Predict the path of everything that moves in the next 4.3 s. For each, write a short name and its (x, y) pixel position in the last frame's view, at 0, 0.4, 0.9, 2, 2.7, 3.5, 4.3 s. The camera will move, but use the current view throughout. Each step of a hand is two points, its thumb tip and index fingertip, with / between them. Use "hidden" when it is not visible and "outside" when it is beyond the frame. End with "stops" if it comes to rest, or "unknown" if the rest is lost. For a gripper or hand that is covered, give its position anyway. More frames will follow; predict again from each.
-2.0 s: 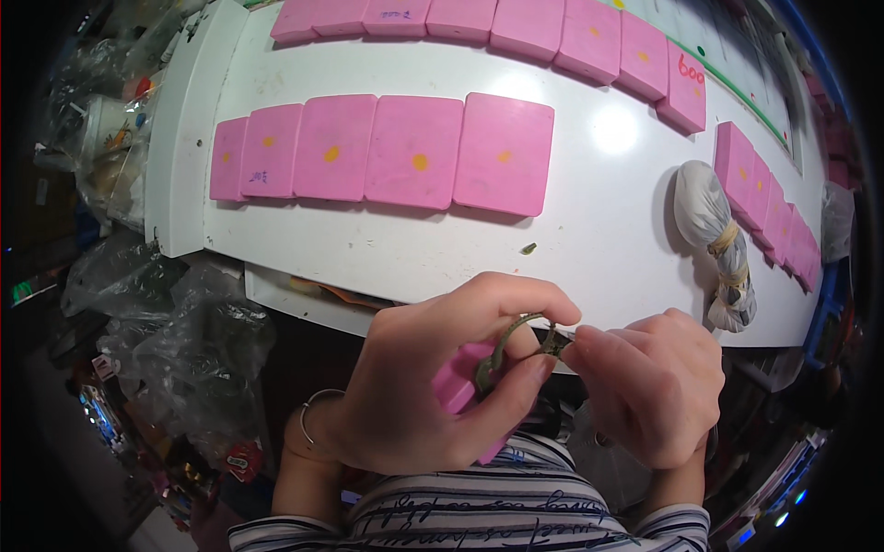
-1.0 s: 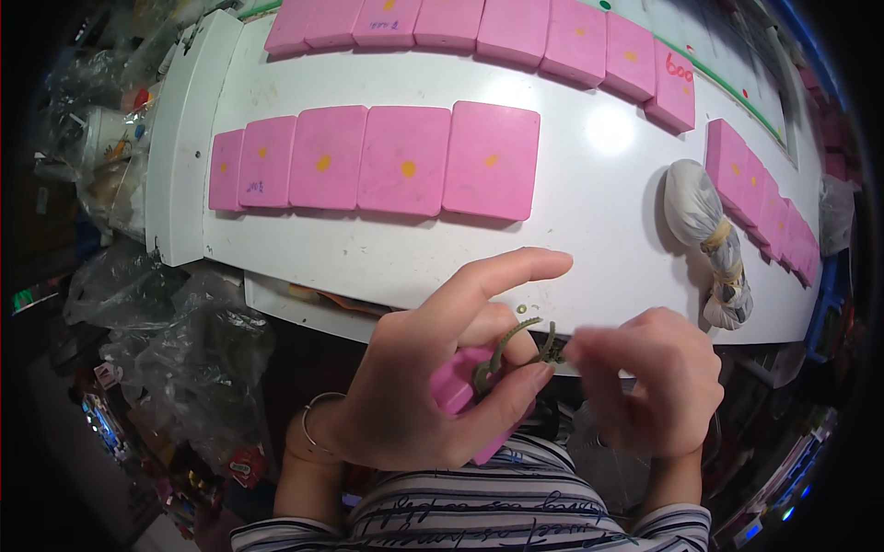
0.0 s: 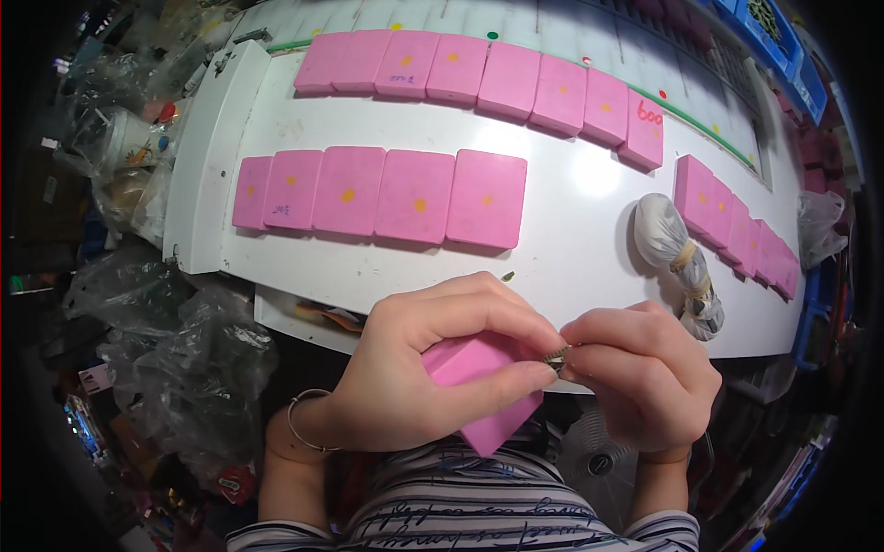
pink rubber mold: (483, 388) (493, 387) (494, 396) (498, 391) (493, 382) (500, 379) (513, 412)
green wax ring piece: (555, 360) (563, 347) (569, 361) (564, 356) (559, 349) (564, 351) (569, 389)
thin metal pin: (566, 349) (582, 364) (582, 365) (572, 353) (568, 355) (569, 347) (565, 356)
left hand: (530, 380)/(546, 352) (536, 380)/(540, 351) (545, 390)/(551, 343) (547, 384)/(549, 339) (543, 375)/(548, 330) (539, 362)/(542, 331) (542, 362)/(567, 328)
right hand: (572, 377)/(582, 340) (573, 379)/(587, 359) (575, 381)/(606, 372) (564, 365)/(585, 352) (562, 364)/(591, 340) (575, 353)/(595, 335) (563, 371)/(580, 346)

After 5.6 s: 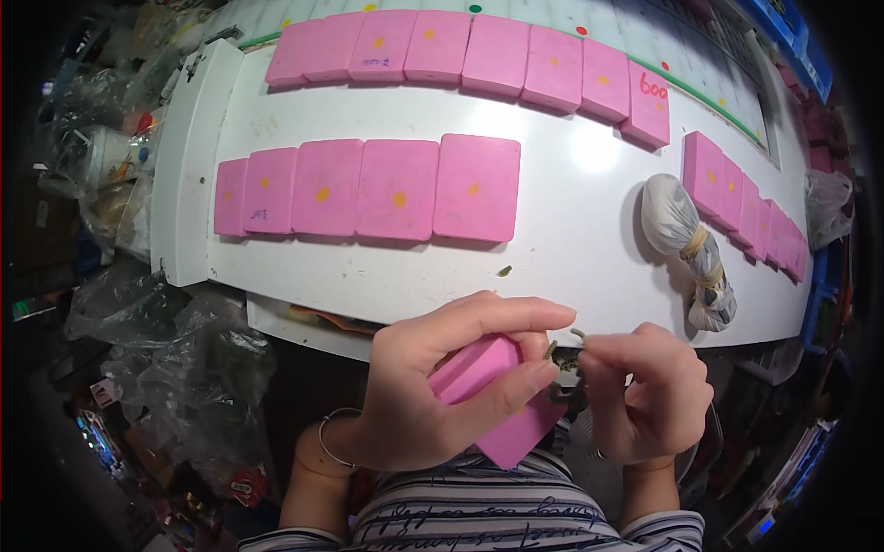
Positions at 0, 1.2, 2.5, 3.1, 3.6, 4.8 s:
pink rubber mold: (497, 397) (488, 389) (389, 356) (304, 352) (336, 413) (499, 280)
green wax ring piece: (564, 364) (554, 366) (385, 339) (294, 344) (317, 390) hidden
thin metal pin: (569, 348) (583, 378) hidden hidden hidden hidden
left hand: (541, 371)/(553, 318) (519, 349)/(527, 331) (385, 305)/(388, 272) (286, 307)/(291, 285) (301, 343)/(316, 317) (465, 196)/(509, 208)
right hand: (568, 367)/(576, 353) (593, 371)/(616, 358) (516, 364)/(506, 349) (416, 349)/(403, 335) (447, 365)/(434, 343) unknown

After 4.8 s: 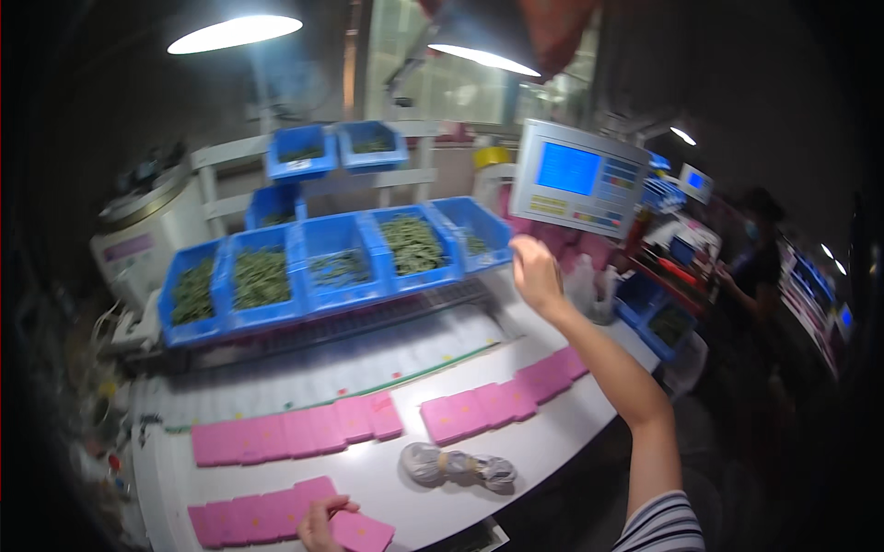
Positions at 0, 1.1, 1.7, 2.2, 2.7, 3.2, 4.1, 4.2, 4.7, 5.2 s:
pink rubber mold: (359, 531) (392, 529) (394, 519) (362, 504) (377, 509) (359, 500) (246, 444) (188, 400) hidden hidden
pink rubber mold: (316, 494) (316, 494) (316, 494) (316, 494) (316, 494) (316, 494) (316, 494) (316, 494) (320, 495) (352, 490)
white cloth powder pouch: (457, 468) (457, 468) (457, 468) (412, 464) (369, 483) (389, 507) (399, 491) stops
left hand: (317, 502)/(344, 499) (353, 502)/(382, 503) (321, 482)/(384, 478) (318, 475)/(367, 473) (322, 470)/(370, 469) (330, 483)/(349, 468) (221, 430)/(249, 428) (184, 399)/(199, 404) (189, 380)/(169, 371) (350, 490)/(376, 488)
right hand: (519, 260)/(513, 244) (601, 228)/(604, 220) (432, 506)/(398, 493) (465, 482)/(418, 461) (414, 500)/(369, 490) (460, 516)/(392, 506) (363, 525)/(333, 469) (363, 530)/(326, 478) (357, 516)/(330, 457) (365, 521)/(355, 465)

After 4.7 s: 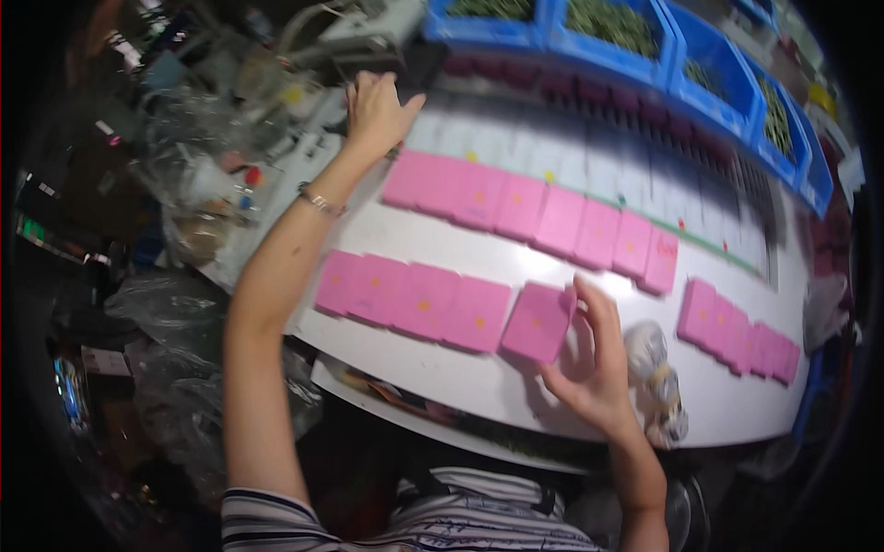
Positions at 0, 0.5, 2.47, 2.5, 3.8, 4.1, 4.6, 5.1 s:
pink rubber mold: (537, 323) (603, 351) (581, 419) (579, 418) (417, 320) (508, 401) (567, 375) (565, 385)
white cloth powder pouch: (656, 378) (656, 378) (656, 378) (656, 378) (656, 378) (656, 378) (649, 362) (586, 359)
green wax ring piece: hidden hidden (604, 384) (602, 385) (416, 244) stops
left hand: (424, 106)/(398, 90) (596, 348)/(599, 350) (603, 419)/(611, 388) (601, 418)/(610, 390) (388, 249)/(434, 247) (500, 314)/(561, 336) (553, 310)/(596, 345) (538, 310)/(585, 342)
right hand: (547, 365)/(585, 283) (567, 388)/(645, 328) (608, 406)/(632, 396) (609, 407)/(632, 397) (464, 445)/(459, 423) (574, 386)/(551, 350) (641, 411)/(632, 372) (605, 405)/(591, 363)

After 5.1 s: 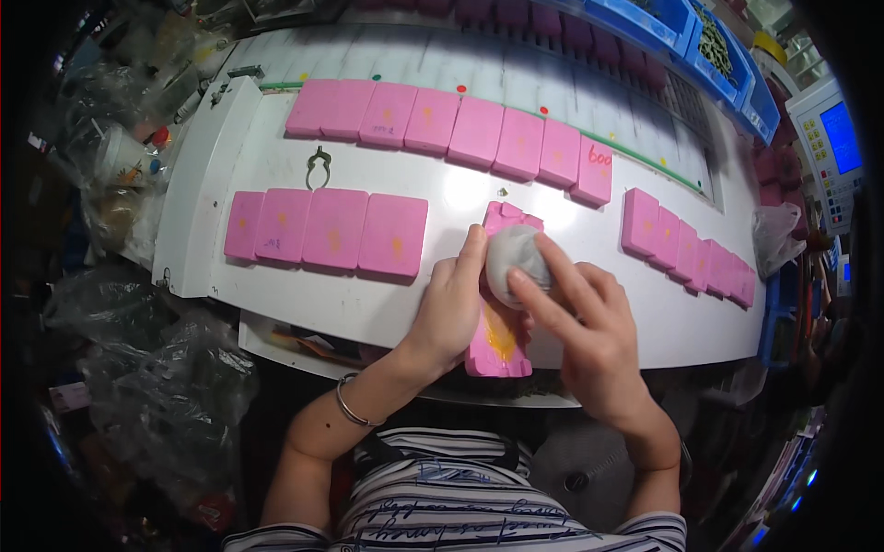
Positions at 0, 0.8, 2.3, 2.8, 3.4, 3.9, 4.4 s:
pink rubber mold: (503, 297) (551, 281) (269, 26) (269, 26) (269, 26) (269, 26) hidden
pink rubber mold: (392, 235) (392, 235) (452, 218) (472, 234) (472, 288) (447, 315) (487, 352)
white cloth powder pouch: (524, 268) (572, 264) stops
green wax ring piece: hidden hidden hidden (462, 209) (483, 254) (538, 284) (540, 315)
left hand: (459, 220)/(520, 254) (488, 261)/(520, 232) (430, 116)/(424, 127) (427, 178)/(490, 208) (462, 203)/(501, 276) (439, 233)/(490, 239) (521, 328)/(541, 303)
right hand: (555, 322)/(530, 272) (551, 309)/(566, 262) (436, 270)/(495, 150) (467, 324)/(518, 271) (516, 257)/(525, 239) (573, 307)/(593, 292) (560, 324)/(557, 324)

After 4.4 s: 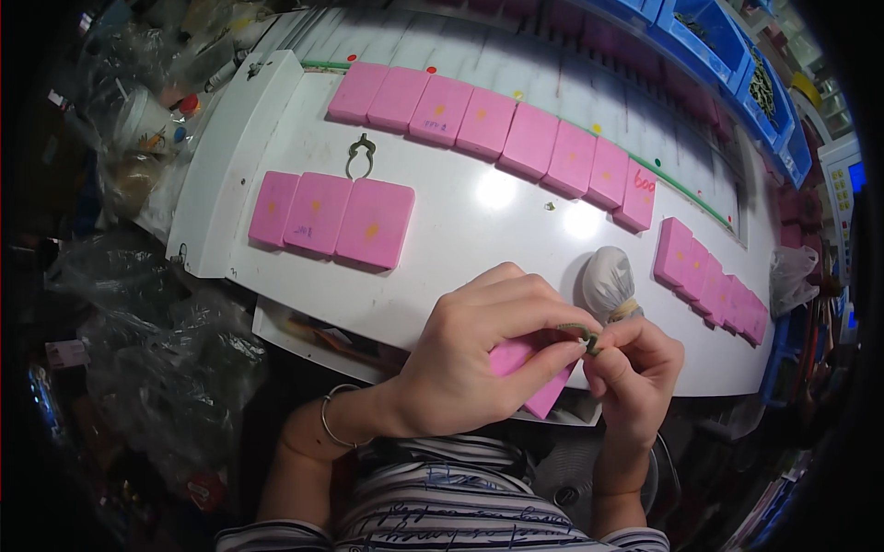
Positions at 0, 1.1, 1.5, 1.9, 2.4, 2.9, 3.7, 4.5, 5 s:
pink rubber mold: (532, 373) (509, 366) (521, 365) (518, 381) (525, 362) (546, 338) (536, 286) (541, 301) (543, 270)
white cloth powder pouch: (610, 290) (610, 290) (610, 290) (610, 290) (610, 290) (610, 290) (610, 290) (563, 280) (594, 296)
green wax ring piece: (580, 338) (567, 361) (565, 358) (583, 359) (590, 357) (587, 316) hidden hidden hidden
left hand: (561, 349)/(586, 327) (533, 360)/(556, 341) (538, 353)/(566, 326) (550, 366)/(557, 346) (546, 366)/(560, 345) (549, 321)/(568, 297) (506, 207)/(559, 249) (512, 215)/(554, 261) (509, 236)/(535, 236)
right hand: (597, 348)/(593, 348) (576, 372)/(574, 364) (590, 360)/(586, 343) (602, 368)/(620, 355) (599, 359)/(610, 341) (610, 330)/(612, 303) (618, 321)/(624, 257) (585, 337)/(570, 282) (600, 348)/(593, 278)

